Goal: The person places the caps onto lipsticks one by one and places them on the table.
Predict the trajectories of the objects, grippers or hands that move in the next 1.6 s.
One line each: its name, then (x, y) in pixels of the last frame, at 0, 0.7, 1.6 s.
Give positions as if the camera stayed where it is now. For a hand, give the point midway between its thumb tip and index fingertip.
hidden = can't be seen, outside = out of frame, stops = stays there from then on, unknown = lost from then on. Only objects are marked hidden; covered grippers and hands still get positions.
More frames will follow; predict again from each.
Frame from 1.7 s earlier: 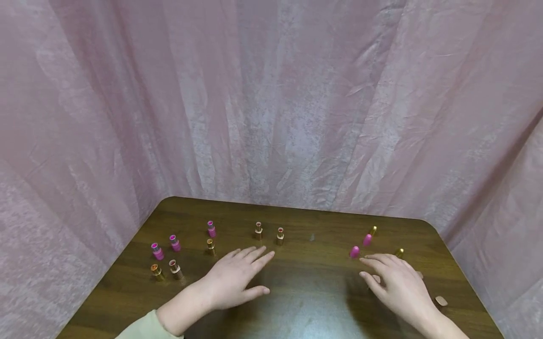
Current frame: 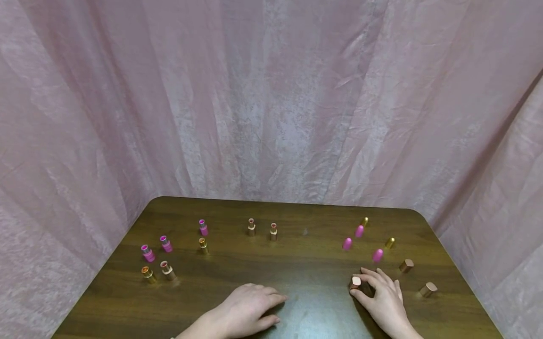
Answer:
rose-gold lipstick cap: (355, 282) (356, 278) (354, 252)
left hand: (280, 307) (268, 282) (259, 247)
right hand: (348, 284) (348, 280) (346, 249)

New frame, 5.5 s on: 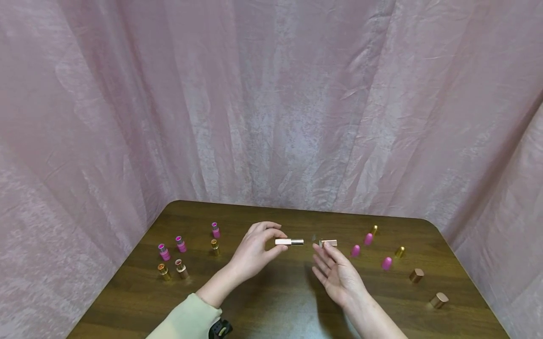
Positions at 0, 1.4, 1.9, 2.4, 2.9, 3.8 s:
rose-gold lipstick cap: (328, 243) (314, 244) (312, 248) (308, 243) (307, 240) (322, 229)
rose-gold lipstick base: (288, 242) (297, 245) (297, 247) (298, 245) (304, 246) (321, 236)
left hand: (285, 244) (296, 246) (297, 248) (295, 246) (303, 249) (319, 235)
right hand: (322, 244) (304, 243) (303, 243) (301, 246) (329, 254) (361, 267)

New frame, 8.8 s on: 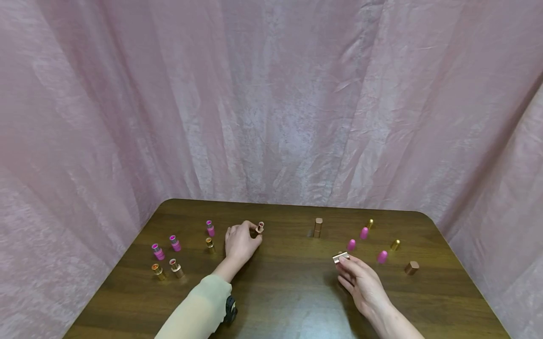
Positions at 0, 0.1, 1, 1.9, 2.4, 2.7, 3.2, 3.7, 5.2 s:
rose-gold lipstick cap: (340, 257) (339, 256) (328, 246) (310, 246) (305, 248) (304, 249) (299, 242) (301, 226) (302, 223)
rose-gold lipstick base: (259, 229) (261, 230) (274, 242) (290, 247) (290, 249) (290, 251) (295, 248) (301, 233) (301, 231)
left hand: (256, 232) (257, 233) (266, 243) (283, 247) (286, 249) (286, 250) (291, 249) (298, 235) (291, 248)
right hand: (338, 257) (337, 256) (324, 244) (307, 244) (303, 246) (302, 245) (303, 248) (328, 257) (413, 264)

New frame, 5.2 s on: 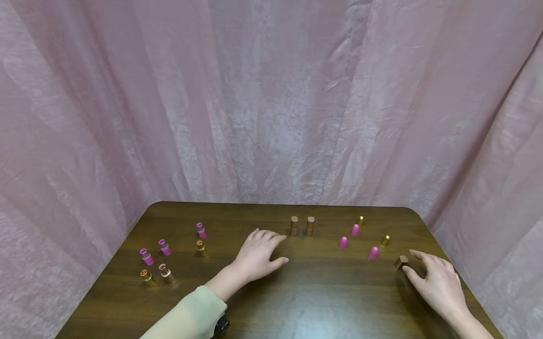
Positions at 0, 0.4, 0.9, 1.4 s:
left hand: (284, 247) (305, 275) (308, 284) (303, 285)

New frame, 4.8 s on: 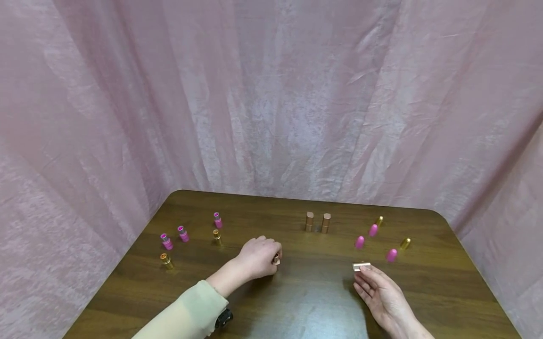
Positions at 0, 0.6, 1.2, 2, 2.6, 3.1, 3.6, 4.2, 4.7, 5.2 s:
rose-gold lipstick cap: (361, 266) (361, 267) (361, 265) (337, 255) (328, 251) (323, 251) (321, 251) (318, 251) (315, 253) (305, 237)
rose-gold lipstick base: (277, 261) (275, 260) (279, 261) (295, 254) (300, 250) (302, 251) (303, 251) (303, 252) (302, 256) (298, 242)
left hand: (273, 261) (273, 266) (275, 263) (285, 255) (292, 251) (294, 252) (296, 252) (298, 253) (299, 258) (297, 243)
right hand: (359, 265) (357, 265) (358, 263) (336, 253) (326, 250) (323, 248) (319, 249) (316, 249) (312, 249) (321, 252)

